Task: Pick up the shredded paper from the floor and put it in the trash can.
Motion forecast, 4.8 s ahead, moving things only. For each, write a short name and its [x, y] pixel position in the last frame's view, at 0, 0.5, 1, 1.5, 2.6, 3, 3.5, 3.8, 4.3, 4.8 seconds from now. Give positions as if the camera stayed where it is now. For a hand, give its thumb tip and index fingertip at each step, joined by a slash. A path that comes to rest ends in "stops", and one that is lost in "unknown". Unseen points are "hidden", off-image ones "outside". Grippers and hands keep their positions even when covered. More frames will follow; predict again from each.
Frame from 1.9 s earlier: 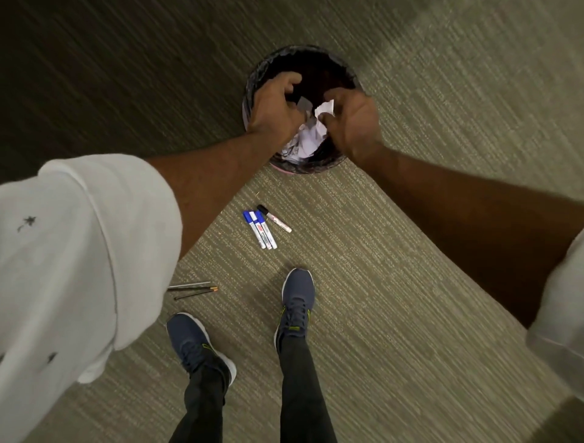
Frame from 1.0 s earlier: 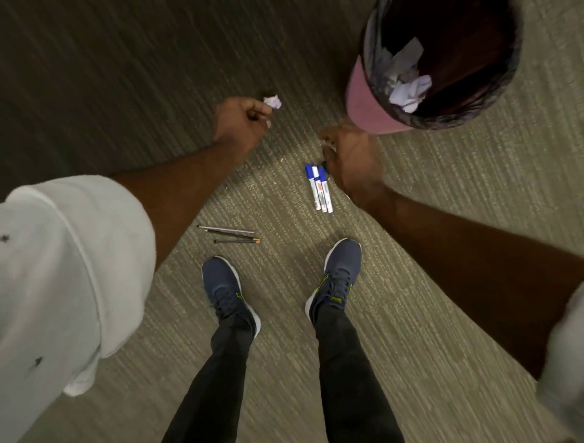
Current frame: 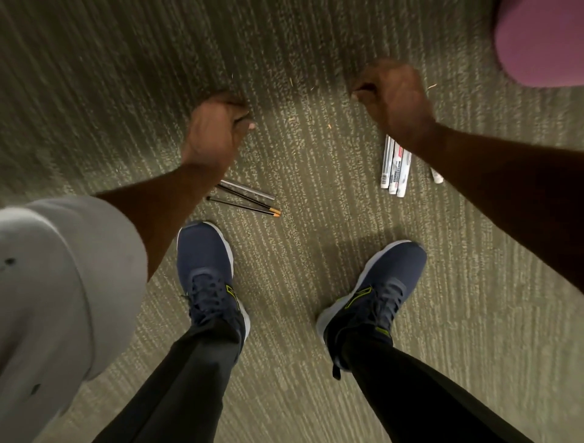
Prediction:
small crumpled white paper scrap: outside outside outside outside outside outside [424, 62] outside hidden hidden
left hand: [251, 118]/[246, 121] [245, 105]/[249, 110] [298, 76]/[308, 71] [299, 83]/[293, 90] [295, 109]/[292, 123] [289, 108]/[291, 112] [336, 97]/[334, 101] outside unknown
right hand: [356, 95]/[355, 93] [334, 124]/[330, 129] [343, 122]/[342, 130] [445, 81]/[441, 81] [351, 90]/[357, 76] outside [417, 80]/[418, 68] outside unknown

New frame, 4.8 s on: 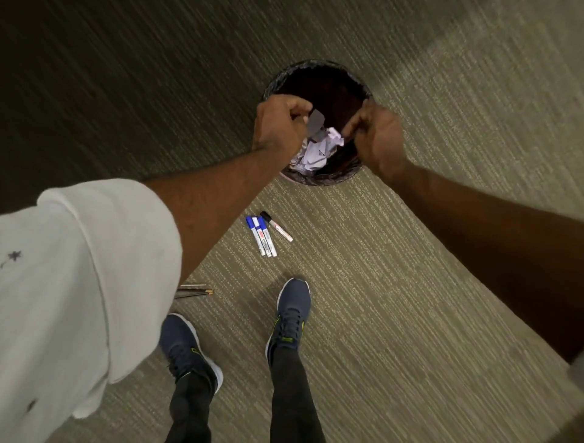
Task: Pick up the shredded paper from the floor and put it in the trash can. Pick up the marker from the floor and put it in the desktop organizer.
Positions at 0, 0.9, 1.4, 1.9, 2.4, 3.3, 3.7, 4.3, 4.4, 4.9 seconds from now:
pair of markers with blue and white caps: [258, 236] [258, 236] [258, 236] [260, 231] [251, 245] [129, 272] outside hidden hidden hidden
pair of markers with blue and black caps: [272, 231] [272, 231] [272, 231] [270, 220] [267, 229] [159, 248] [30, 270] hidden hidden hidden
left hand: [303, 118]/[304, 106] [242, 246]/[233, 229] [258, 242]/[248, 235] [262, 231]/[254, 224] [255, 246]/[252, 242] [141, 275]/[143, 265] outside unknown
right hand: [368, 132]/[347, 135] [278, 250]/[281, 243] [272, 244]/[279, 228] [272, 226]/[276, 215] [259, 232]/[267, 225] [150, 253]/[158, 255] outside/[2, 271] unknown

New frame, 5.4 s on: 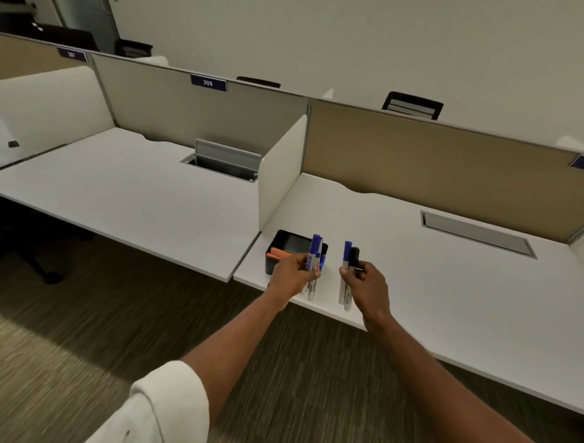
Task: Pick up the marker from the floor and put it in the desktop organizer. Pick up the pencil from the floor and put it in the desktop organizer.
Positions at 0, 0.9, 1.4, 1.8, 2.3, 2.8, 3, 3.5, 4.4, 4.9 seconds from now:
pair of markers with blue and white caps: [313, 266] [320, 213] [323, 232] [321, 236] hidden hidden hidden [319, 245] stops
pair of markers with blue and black caps: [349, 275] [337, 227] [336, 236] [333, 242] [327, 245] stops
left hand: [320, 273]/[316, 259] [324, 217]/[323, 217] [326, 235]/[325, 235] [323, 239]/[324, 237] [323, 235]/[326, 227] [320, 247]/[321, 231] [324, 246]/[321, 228] [348, 280]/[342, 253] outside/[431, 422] outside
right hand: [343, 267]/[351, 261] [335, 222]/[338, 222] [332, 233]/[334, 231] [328, 237]/[332, 237] [337, 246]/[335, 230] [331, 248]/[341, 232] [335, 252]/[350, 237] [365, 283]/[382, 266] outside outside

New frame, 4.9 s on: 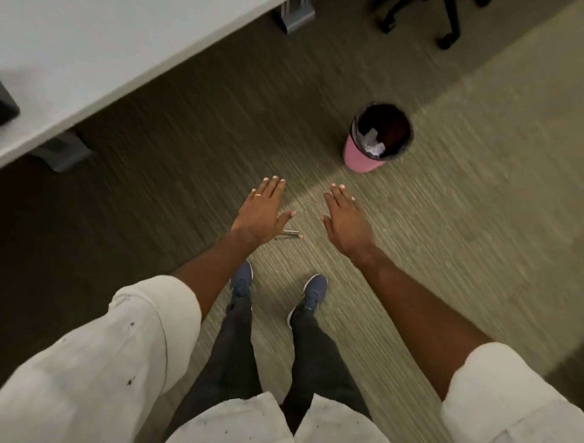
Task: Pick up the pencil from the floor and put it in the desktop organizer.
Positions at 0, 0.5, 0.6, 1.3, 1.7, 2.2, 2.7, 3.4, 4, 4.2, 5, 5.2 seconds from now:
bunch of black and silver pencils: [289, 234] [289, 234] [289, 234] [286, 234] [285, 234] [271, 228] [265, 186] [121, 96] outside outside outside outside
left hand: [293, 209]/[280, 177] [289, 229]/[286, 206] [287, 232]/[285, 213] [280, 234]/[287, 225] [279, 232]/[283, 225] [273, 223]/[274, 224] [268, 184]/[269, 180] [92, 84]/[99, 69] outside outside outside outside
right hand: [326, 214]/[330, 190] [303, 242]/[303, 225] [303, 244]/[303, 229] [292, 243]/[288, 235] [294, 243]/[293, 236] [288, 230]/[286, 229] [270, 187]/[267, 181] [99, 93]/[88, 77] outside outside outside outside

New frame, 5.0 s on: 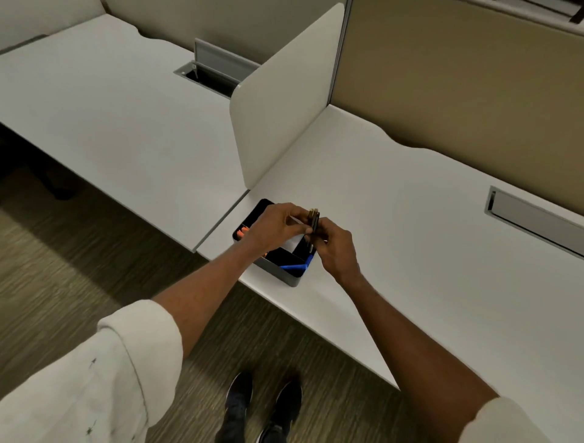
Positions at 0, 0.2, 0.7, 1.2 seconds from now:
bunch of black and silver pencils: [313, 229] [307, 230] [310, 238] [316, 243]
left hand: [311, 229]/[311, 219] [306, 236]/[305, 225] [308, 242]/[308, 231] [308, 219]/[307, 196]
right hand: [312, 233]/[309, 226] [305, 237]/[304, 226] [312, 242]/[311, 230] [338, 224]/[342, 206]

